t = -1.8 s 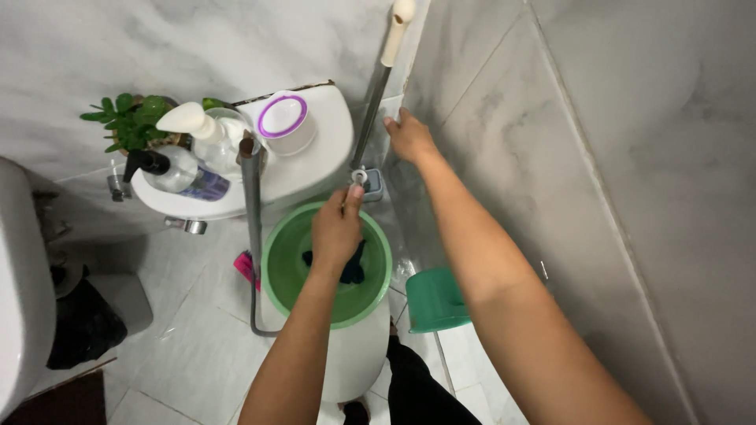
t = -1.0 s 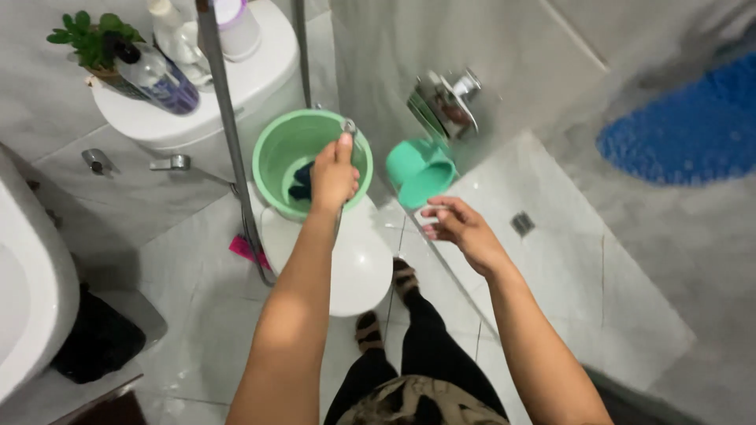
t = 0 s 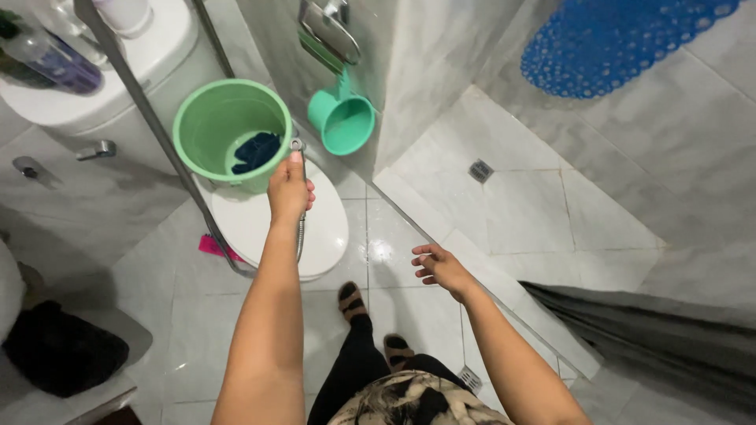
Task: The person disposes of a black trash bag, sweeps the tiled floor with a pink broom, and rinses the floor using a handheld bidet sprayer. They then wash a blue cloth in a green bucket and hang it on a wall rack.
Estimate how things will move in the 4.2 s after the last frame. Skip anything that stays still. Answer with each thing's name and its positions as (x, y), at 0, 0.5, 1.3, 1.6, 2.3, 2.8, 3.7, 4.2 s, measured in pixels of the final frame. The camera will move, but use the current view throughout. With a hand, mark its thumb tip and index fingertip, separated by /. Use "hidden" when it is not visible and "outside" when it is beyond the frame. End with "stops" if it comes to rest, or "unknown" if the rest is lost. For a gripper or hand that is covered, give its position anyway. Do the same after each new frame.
chrome handheld bidet sprayer: (299, 158) (334, 271) (148, 410) (88, 416) (55, 409) (5, 421) (110, 400) (169, 411)
left hand: (295, 158)/(304, 164) (333, 282)/(331, 271) (123, 414)/(145, 393) (61, 420)/(91, 397) (27, 420)/(62, 392) outside/(33, 399) (92, 409)/(124, 396) outside/(179, 405)
right hand: (423, 258)/(415, 253) (440, 314)/(432, 309) (248, 376)/(248, 369) (134, 424)/(156, 410) (55, 412)/(94, 400) outside/(25, 415) (71, 420)/(121, 401) outside/(177, 408)

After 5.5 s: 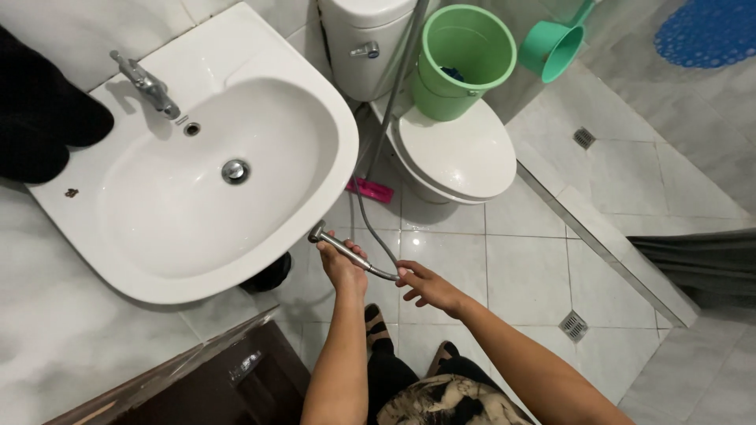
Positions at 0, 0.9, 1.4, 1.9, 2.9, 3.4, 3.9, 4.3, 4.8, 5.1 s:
chrome handheld bidet sprayer: (338, 247) (386, 231) (545, 244) (629, 185) (548, 95) (558, 122) (561, 156) (542, 223) (473, 311) (486, 326)
left hand: (315, 241)/(330, 232) (384, 235)/(388, 237) (549, 248)/(534, 244) (641, 189)/(620, 184) (553, 78)/(548, 88) (556, 108)/(558, 117) (564, 149)/(554, 154) (546, 226)/(533, 227) (481, 318)/(465, 311) (490, 337)/(480, 327)
right hand: (399, 268)/(397, 265) (432, 271)/(425, 270) (540, 283)/(519, 281) (645, 273)/(614, 267) (612, 190)/(588, 192) (615, 193)/(593, 194) (633, 214)/(609, 215) (635, 262)/(607, 263) (615, 298)/(587, 299) (583, 316)/(557, 316)

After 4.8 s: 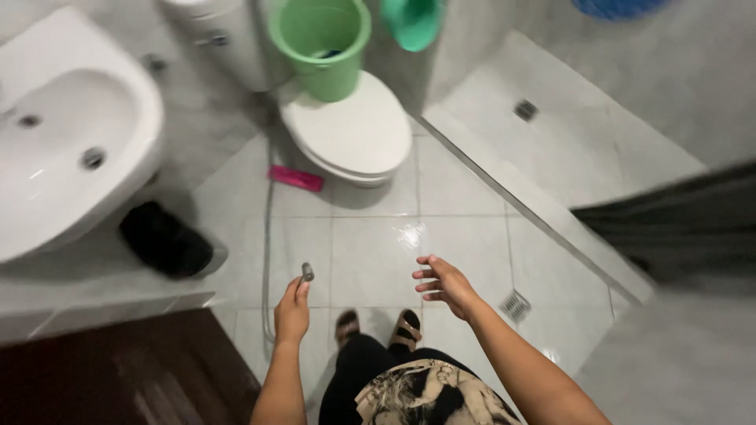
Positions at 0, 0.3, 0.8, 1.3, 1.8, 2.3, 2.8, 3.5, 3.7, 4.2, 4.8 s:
chrome handheld bidet sprayer: (306, 277) (310, 291) (269, 303) (207, 344) (181, 383) (243, 336) (249, 347) (238, 331) (252, 345) (177, 297) (73, 253)
left hand: (306, 283)/(303, 279) (308, 300)/(310, 293) (269, 307)/(274, 304) (187, 341)/(198, 333) (153, 388)/(165, 377) (233, 337)/(236, 333) (238, 346)/(242, 345) (235, 318)/(239, 329) (252, 351)/(256, 351) (161, 301)/(183, 295) outside
right hand: (432, 256)/(420, 260) (390, 273)/(381, 278) (369, 296)/(363, 298) (340, 318)/(339, 320) (311, 309)/(313, 313) (332, 240)/(335, 249) (288, 221)/(296, 231) (147, 255)/(169, 263) (4, 286)/(42, 287) (117, 304)/(156, 299) (39, 246)/(75, 263)

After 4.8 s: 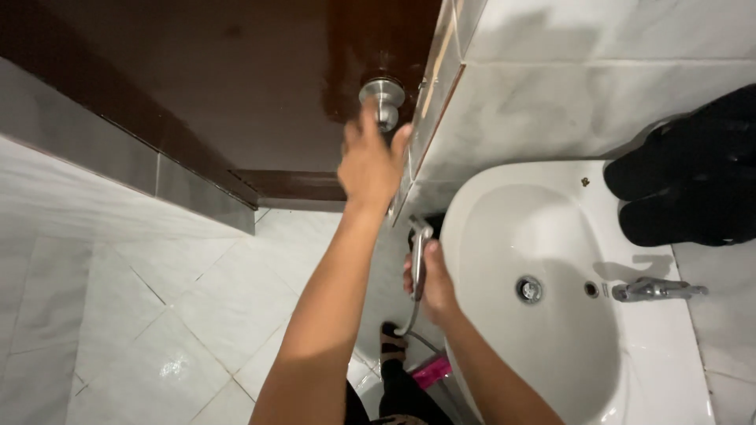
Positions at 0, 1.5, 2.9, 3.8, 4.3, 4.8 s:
chrome handheld bidet sprayer: (418, 253) (450, 265) (408, 243) (402, 239) (407, 231) (411, 224)
dark brown door with metal knob: (266, 89) (244, 104) (282, 99) (279, 107) (279, 88) (288, 95)
left hand: (408, 130)/(368, 104) (356, 234)/(357, 229) (400, 98)/(396, 87) (341, 174)/(314, 158) (387, 104)/(365, 88) (399, 90)/(374, 90)
right hand: (437, 242)/(415, 241) (475, 248)/(441, 257) (422, 225)/(396, 238) (412, 220)/(395, 235) (439, 211)/(419, 212) (454, 210)/(438, 216)

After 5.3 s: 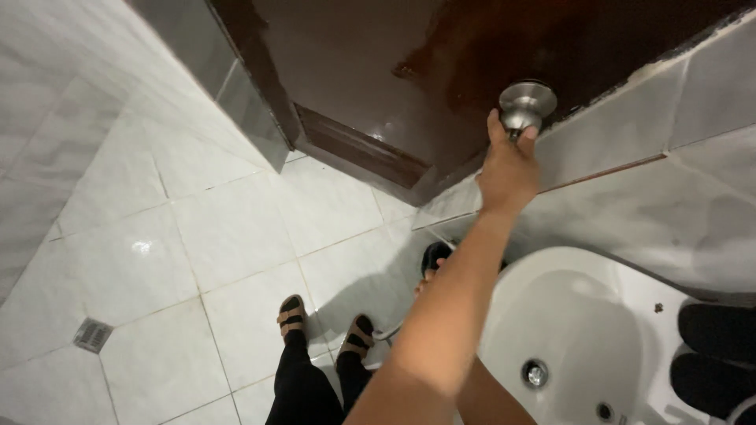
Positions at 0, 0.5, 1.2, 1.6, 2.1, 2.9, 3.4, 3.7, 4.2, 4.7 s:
chrome handheld bidet sprayer: (444, 254) (440, 254) (431, 261) (423, 261) (423, 270) (420, 271) (415, 273) (416, 272) (399, 277) (400, 273)
left hand: (531, 130)/(493, 115) (435, 308)/(444, 296) (382, 325)/(388, 317) (390, 325)/(398, 322) (397, 331)/(404, 326) (396, 336)/(403, 335) (395, 332)/(403, 334) (397, 333)/(403, 336) stops
right hand: (468, 246)/(448, 248) (451, 250)/(429, 256) (449, 250)/(425, 254) (440, 250)/(419, 256) (442, 249)/(419, 252) (438, 249)/(417, 255) (432, 247)/(412, 255) (432, 246)/(412, 254) (414, 251)/(393, 264) (411, 251)/(393, 260)

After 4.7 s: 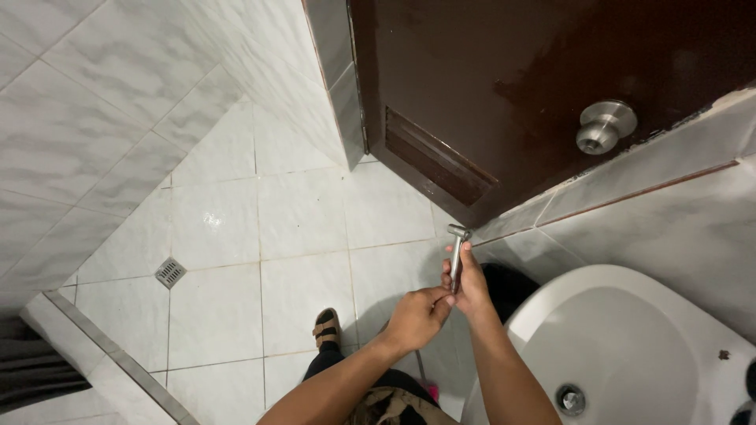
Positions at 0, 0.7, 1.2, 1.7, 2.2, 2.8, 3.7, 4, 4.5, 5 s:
chrome handheld bidet sprayer: (456, 254) (452, 250) (442, 258) (412, 258) (388, 262) (331, 191) (345, 187) (365, 205) (408, 217) (369, 261)
left hand: (449, 300)/(453, 301) (450, 306)/(453, 310) (423, 271)/(415, 267) (410, 274)/(412, 267) (385, 270)/(394, 271) (329, 168)/(340, 187) (345, 170)/(350, 190) (364, 196)/(366, 213) (406, 211)/(396, 222) (364, 252)/(354, 254)
right hand: (469, 241)/(449, 248) (466, 243)/(444, 246) (450, 249)/(433, 252) (422, 258)/(406, 259) (403, 270)/(390, 256) (399, 303)/(405, 299) (358, 390)/(362, 389) (342, 406)/(347, 401) (265, 369)/(273, 366) (217, 331)/(226, 328)

